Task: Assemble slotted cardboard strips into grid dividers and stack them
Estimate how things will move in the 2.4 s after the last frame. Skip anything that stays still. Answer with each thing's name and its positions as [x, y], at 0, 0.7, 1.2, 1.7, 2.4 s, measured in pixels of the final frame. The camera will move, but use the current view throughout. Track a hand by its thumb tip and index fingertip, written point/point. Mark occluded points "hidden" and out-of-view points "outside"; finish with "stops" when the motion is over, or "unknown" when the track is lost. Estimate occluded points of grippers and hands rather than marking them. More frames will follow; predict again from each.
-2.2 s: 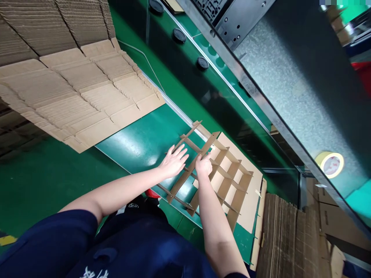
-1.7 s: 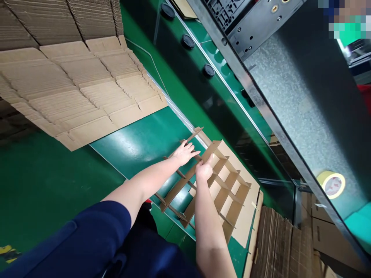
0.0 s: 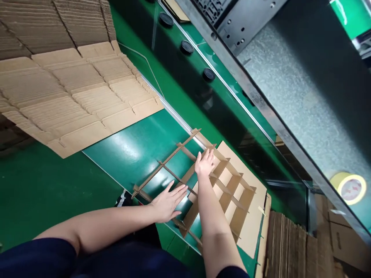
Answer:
cardboard grid divider: [197, 189] [199, 201] [206, 204] outside outside
short slotted cardboard strip: [188, 176] [183, 180] [171, 189] outside outside
left hand: [181, 214]/[189, 196] [172, 159]/[170, 156] [144, 171]/[146, 165] unknown
right hand: [200, 153]/[207, 149] [233, 239]/[242, 240] unknown

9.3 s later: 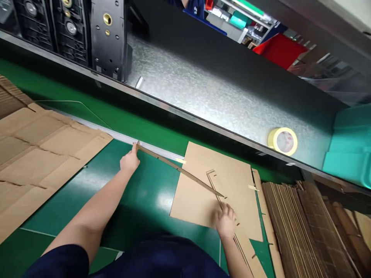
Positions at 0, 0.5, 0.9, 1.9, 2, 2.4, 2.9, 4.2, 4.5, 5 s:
short slotted cardboard strip: [134, 151] [125, 170] [127, 166] [128, 161] [130, 161] [127, 163] [113, 183] [107, 195] [107, 193] [103, 196]
long slotted cardboard strip: [226, 212] [234, 206] [170, 183] [176, 189] [177, 193] stops
long slotted cardboard strip: hidden hidden [217, 212] [217, 212] [217, 212] [238, 216] [145, 244] [167, 228] stops
long slotted cardboard strip: hidden hidden hidden hidden hidden hidden [224, 221] [230, 209] [241, 196] [124, 277]
left hand: [136, 159]/[134, 143] [121, 184]/[120, 174] [121, 182]/[122, 169] [120, 187]/[125, 165] [120, 186]/[125, 165] [118, 186]/[118, 166] [97, 215]/[101, 202] [82, 246]/[77, 231] [80, 246]/[85, 233] [73, 255]/[57, 247]
right hand: [217, 209]/[221, 204] [239, 206]/[245, 205] [178, 195]/[174, 187] [184, 183]/[184, 177] [212, 189]/[213, 183] [232, 216]/[242, 213] [176, 223]/[170, 209] [231, 216]/[236, 210] [235, 209]/[235, 199] [140, 263]/[135, 254]

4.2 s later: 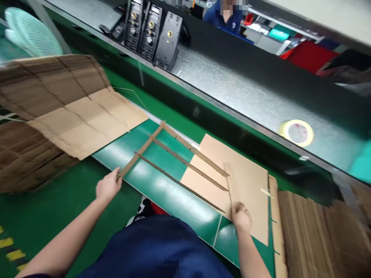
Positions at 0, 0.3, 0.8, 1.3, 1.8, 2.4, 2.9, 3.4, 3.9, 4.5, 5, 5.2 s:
short slotted cardboard strip: [141, 151] [142, 150] [142, 149] [141, 149] [143, 147] [145, 148] [129, 133] [143, 150] [143, 150] [144, 148] stops
long slotted cardboard strip: [194, 151] [194, 151] [194, 151] [194, 151] [194, 151] [187, 157] [179, 154] [198, 171] [202, 157] [200, 149] stops
long slotted cardboard strip: [189, 165] [189, 165] [189, 165] [189, 165] [189, 165] [181, 165] [169, 156] [190, 175] [190, 175] [191, 163] stops
long slotted cardboard strip: [180, 184] [180, 184] [180, 184] [180, 184] [180, 184] [173, 177] [158, 159] [179, 186] [179, 186] [179, 186] [181, 176] [180, 175]
long slotted cardboard strip: [235, 197] [247, 179] [147, 193] [151, 191] [161, 195] [165, 184] [149, 168] [168, 199] stops
left hand: [122, 176]/[121, 167] [121, 176]/[124, 170] [117, 178]/[112, 168] [117, 178]/[117, 168] [120, 181]/[120, 169] [164, 183]/[166, 183] [140, 209]/[149, 204] [134, 172]/[129, 163] [133, 162]/[135, 158] [132, 162]/[137, 156] [134, 160]/[138, 155] [137, 161]/[140, 156]
right hand: [235, 206]/[243, 206] [239, 193]/[242, 188] [156, 194]/[152, 192] [157, 196]/[153, 192] [168, 188]/[167, 185] [194, 204]/[196, 183] [202, 195]/[195, 183] [220, 181]/[216, 180] [228, 177]/[226, 172] [218, 188]/[219, 181] [211, 196]/[208, 192] [200, 204]/[201, 196]

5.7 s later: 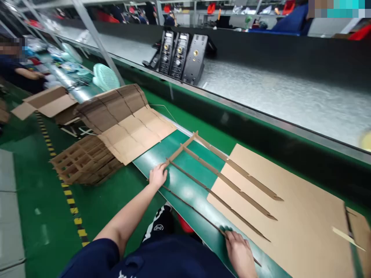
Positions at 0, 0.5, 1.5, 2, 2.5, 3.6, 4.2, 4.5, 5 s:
long slotted cardboard strip: [226, 181] [226, 181] [226, 181] [226, 181] [226, 181] [226, 181] [221, 175] [219, 171] [220, 171]
long slotted cardboard strip: [214, 195] [214, 195] [214, 195] [214, 195] [214, 195] [204, 189] stops
long slotted cardboard strip: [200, 215] [186, 202] [179, 201] [181, 206] [182, 206] [178, 205] stops
short slotted cardboard strip: hidden [148, 139] outside [315, 253] [300, 240] [289, 232] [287, 232] [288, 231] [286, 230]
left hand: [167, 172]/[168, 166] [139, 153]/[139, 146] [243, 261]/[251, 264] [241, 268]/[248, 272] [243, 268]/[245, 271] [252, 233]/[259, 234] [264, 219]/[272, 217] [262, 207]/[267, 211] [262, 206]/[269, 210]
right hand: [229, 239]/[225, 236] [201, 209]/[208, 203] outside [274, 258]/[273, 259] [268, 250]/[268, 253] [265, 249]/[265, 252] [264, 245]/[265, 249] [267, 247]/[276, 239] [266, 247]/[275, 238]

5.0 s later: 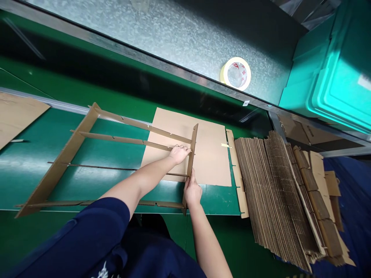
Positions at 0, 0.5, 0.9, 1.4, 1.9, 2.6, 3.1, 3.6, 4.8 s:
short slotted cardboard strip: [191, 164] [191, 164] [192, 162] [193, 161] [192, 162] [190, 165] [182, 163] [170, 166] [170, 166]
short slotted cardboard strip: hidden hidden hidden hidden hidden hidden hidden outside [175, 159]
left hand: [184, 153]/[189, 153] [189, 151]/[190, 149] [183, 135]/[193, 127] [184, 132]/[197, 126] [187, 132]/[194, 128] [164, 146]/[165, 136] [68, 173]/[59, 159] outside [128, 189]/[131, 171]

